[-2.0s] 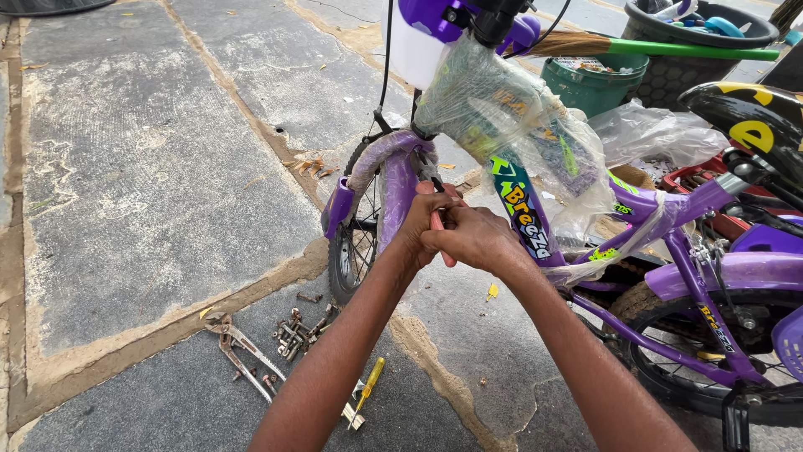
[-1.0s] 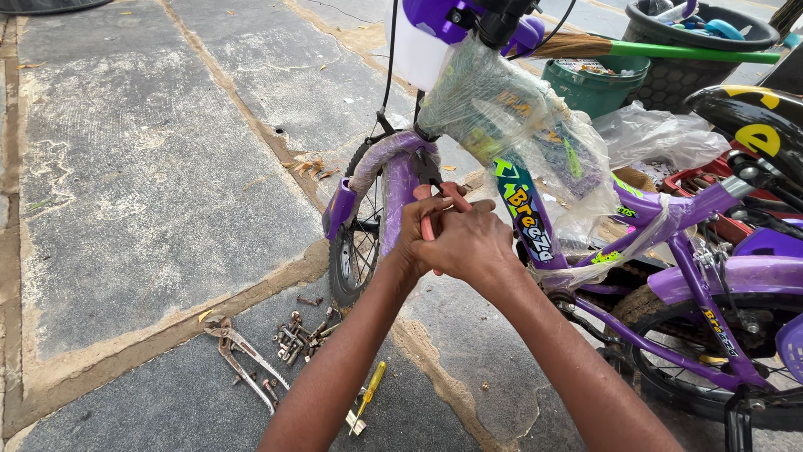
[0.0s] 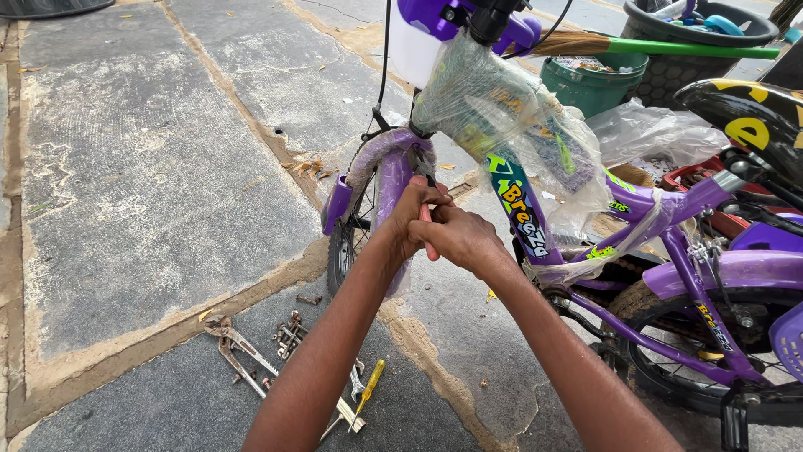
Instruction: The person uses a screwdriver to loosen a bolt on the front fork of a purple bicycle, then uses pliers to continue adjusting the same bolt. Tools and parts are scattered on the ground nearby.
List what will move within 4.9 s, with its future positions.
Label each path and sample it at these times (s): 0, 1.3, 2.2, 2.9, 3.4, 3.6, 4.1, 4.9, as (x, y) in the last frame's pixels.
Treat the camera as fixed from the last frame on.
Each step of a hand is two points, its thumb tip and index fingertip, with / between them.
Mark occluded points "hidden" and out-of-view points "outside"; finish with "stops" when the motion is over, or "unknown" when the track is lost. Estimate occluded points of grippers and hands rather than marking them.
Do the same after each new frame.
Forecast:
pink-handled pliers: (429, 205) (426, 200) (429, 209) (436, 199) (426, 207) (428, 207) (446, 233) (459, 210)
left hand: (443, 194)/(448, 199) (435, 182)/(443, 189) (442, 186)/(450, 197) (441, 182)/(448, 195) (441, 200)/(452, 209) (440, 202)/(452, 208) (453, 198)/(458, 215) (423, 172)/(411, 186)
right hand: (413, 234)/(429, 234) (407, 245)/(431, 198) (414, 253)/(428, 230) (435, 243)/(439, 236) (427, 251)/(433, 258) (421, 244)/(431, 260) (426, 237)/(451, 243) (459, 224)/(450, 225)

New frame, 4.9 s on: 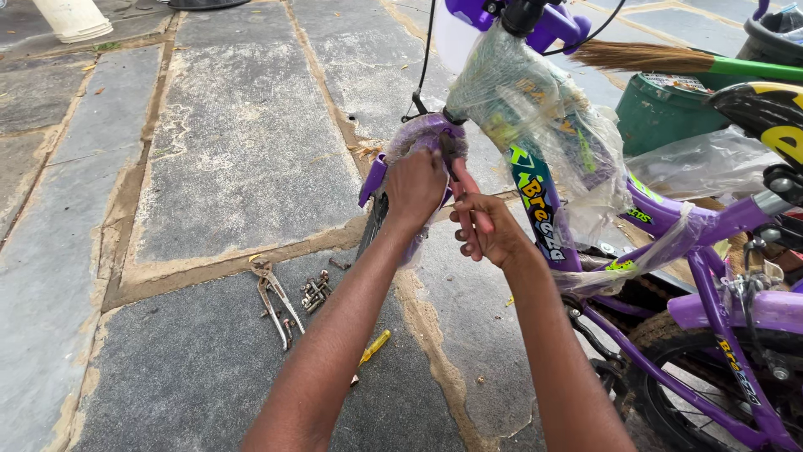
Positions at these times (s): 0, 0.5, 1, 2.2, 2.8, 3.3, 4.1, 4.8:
pink-handled pliers: (467, 195) (457, 195) (458, 200) (444, 187) (439, 188) (446, 190) (443, 186) (452, 192)
left hand: (441, 154)/(431, 167) (443, 216)/(401, 158) (446, 221)/(401, 158) (441, 218)/(407, 161) (438, 217)/(405, 162) (440, 222)/(405, 163) (450, 221)/(406, 166) (448, 220)/(407, 167)
right hand: (462, 207)/(457, 209) (472, 204)/(449, 192) (472, 210)/(451, 185) (479, 177)/(440, 165) (454, 179)/(426, 181) (457, 186)/(438, 186) (468, 182)/(440, 179) (440, 201)/(442, 193)

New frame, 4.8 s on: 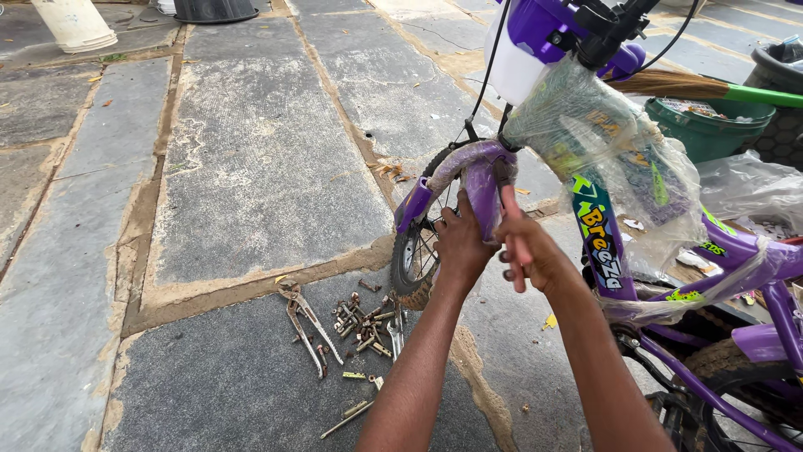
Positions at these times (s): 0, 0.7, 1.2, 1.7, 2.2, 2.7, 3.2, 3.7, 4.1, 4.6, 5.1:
left hand: (502, 246)/(459, 191) (496, 248)/(459, 189) (494, 246)/(457, 189) (497, 249)/(457, 191) (496, 249)/(457, 191) (495, 247)/(457, 191) (506, 246)/(456, 194) (499, 251)/(458, 194) (507, 247)/(458, 196) (498, 251)/(455, 196) (513, 245)/(495, 224)
right hand: (502, 229)/(499, 219) (516, 220)/(515, 216) (488, 254)/(516, 221) (507, 224)/(514, 220) (509, 241)/(528, 208) (506, 260)/(527, 225) (495, 254)/(516, 235) (506, 238)/(529, 210) (503, 244)/(522, 226) (515, 234)/(511, 223) (535, 226)/(520, 217)

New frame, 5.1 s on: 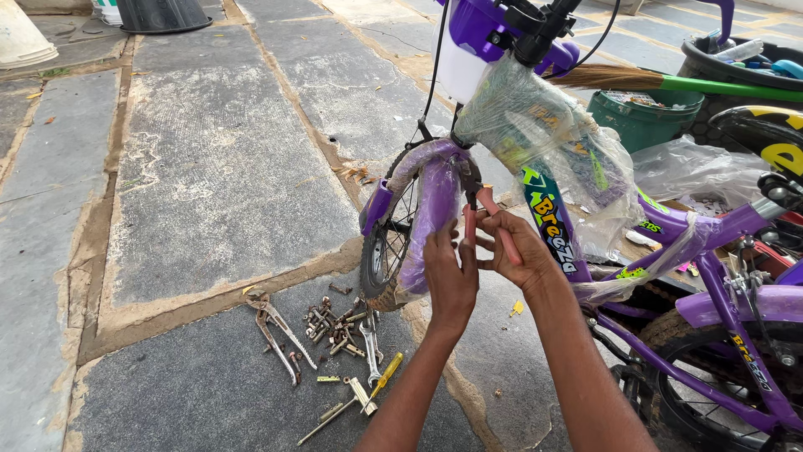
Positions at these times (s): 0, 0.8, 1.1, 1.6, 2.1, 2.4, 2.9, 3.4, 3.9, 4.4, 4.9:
left hand: (469, 241)/(452, 222) (463, 264)/(462, 251) (463, 260)/(463, 248) (461, 252)/(462, 244) (471, 248)/(471, 239) (474, 244)/(458, 227) (467, 240)/(458, 222) (464, 243)/(460, 232) (460, 234)/(454, 235) (493, 259)/(468, 236) (447, 225)/(447, 225)
right hand: (488, 222)/(475, 214) (485, 226)/(469, 216) (485, 219)/(469, 213) (480, 213)/(465, 217) (483, 208)/(463, 213) (490, 205)/(462, 210) (485, 203)/(454, 209) (485, 203)/(455, 200) (476, 209)/(451, 210) (481, 201)/(451, 205) (480, 206)/(455, 204)

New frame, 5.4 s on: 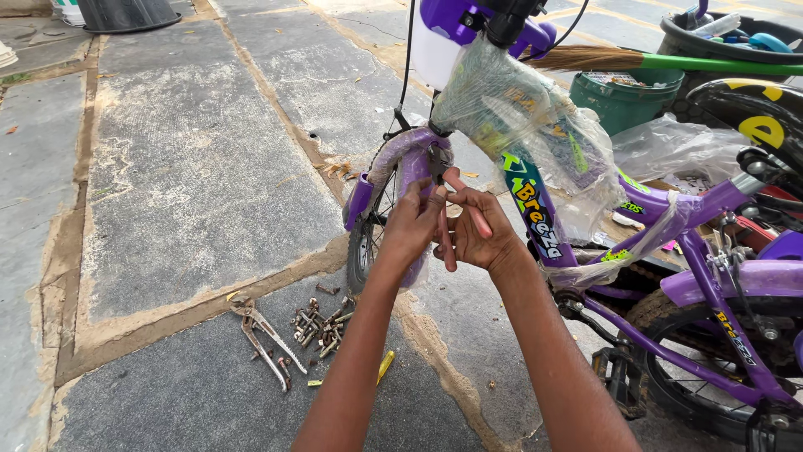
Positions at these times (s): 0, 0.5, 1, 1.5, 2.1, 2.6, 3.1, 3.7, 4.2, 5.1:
left hand: (441, 191)/(426, 182) (462, 174)/(441, 176) (462, 188)/(429, 171) (452, 182)/(446, 199) (443, 193)/(441, 213) (445, 199)/(449, 202) (443, 199)/(442, 194) (443, 196)/(438, 195) (440, 201)/(435, 188) (456, 199)/(441, 196)
right hand: (457, 195)/(436, 208) (461, 189)/(437, 202) (445, 194)/(438, 213) (429, 201)/(452, 193) (421, 239)/(463, 189) (432, 231)/(464, 188) (429, 236)/(463, 188) (430, 240)/(461, 191) (431, 242)/(458, 196) (436, 247)/(458, 214)

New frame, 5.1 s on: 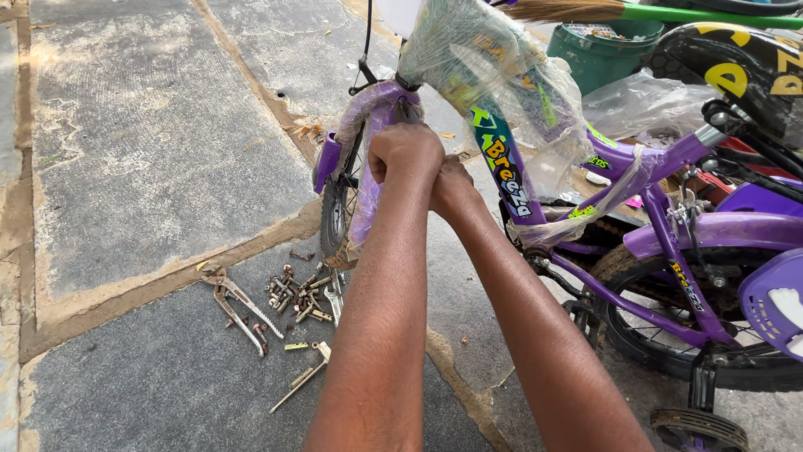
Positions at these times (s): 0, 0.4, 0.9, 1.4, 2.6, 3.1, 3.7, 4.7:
pink-handled pliers: hidden hidden (388, 176) (439, 189) (411, 162) (421, 160) (425, 145) (409, 160)
left hand: (425, 158)/(410, 155) (414, 149)/(404, 139) (445, 164)/(433, 132) (491, 167)/(498, 99) (409, 144)/(420, 146) (417, 145)/(438, 150) (407, 128)/(428, 135) (399, 136)/(426, 149)
right hand: (407, 208)/(429, 173) (407, 193)/(428, 171) (376, 173)/(403, 168) (432, 217)/(455, 223) (411, 196)/(432, 149) (417, 214)/(431, 169) (394, 233)/(412, 223) (389, 167)/(407, 147)

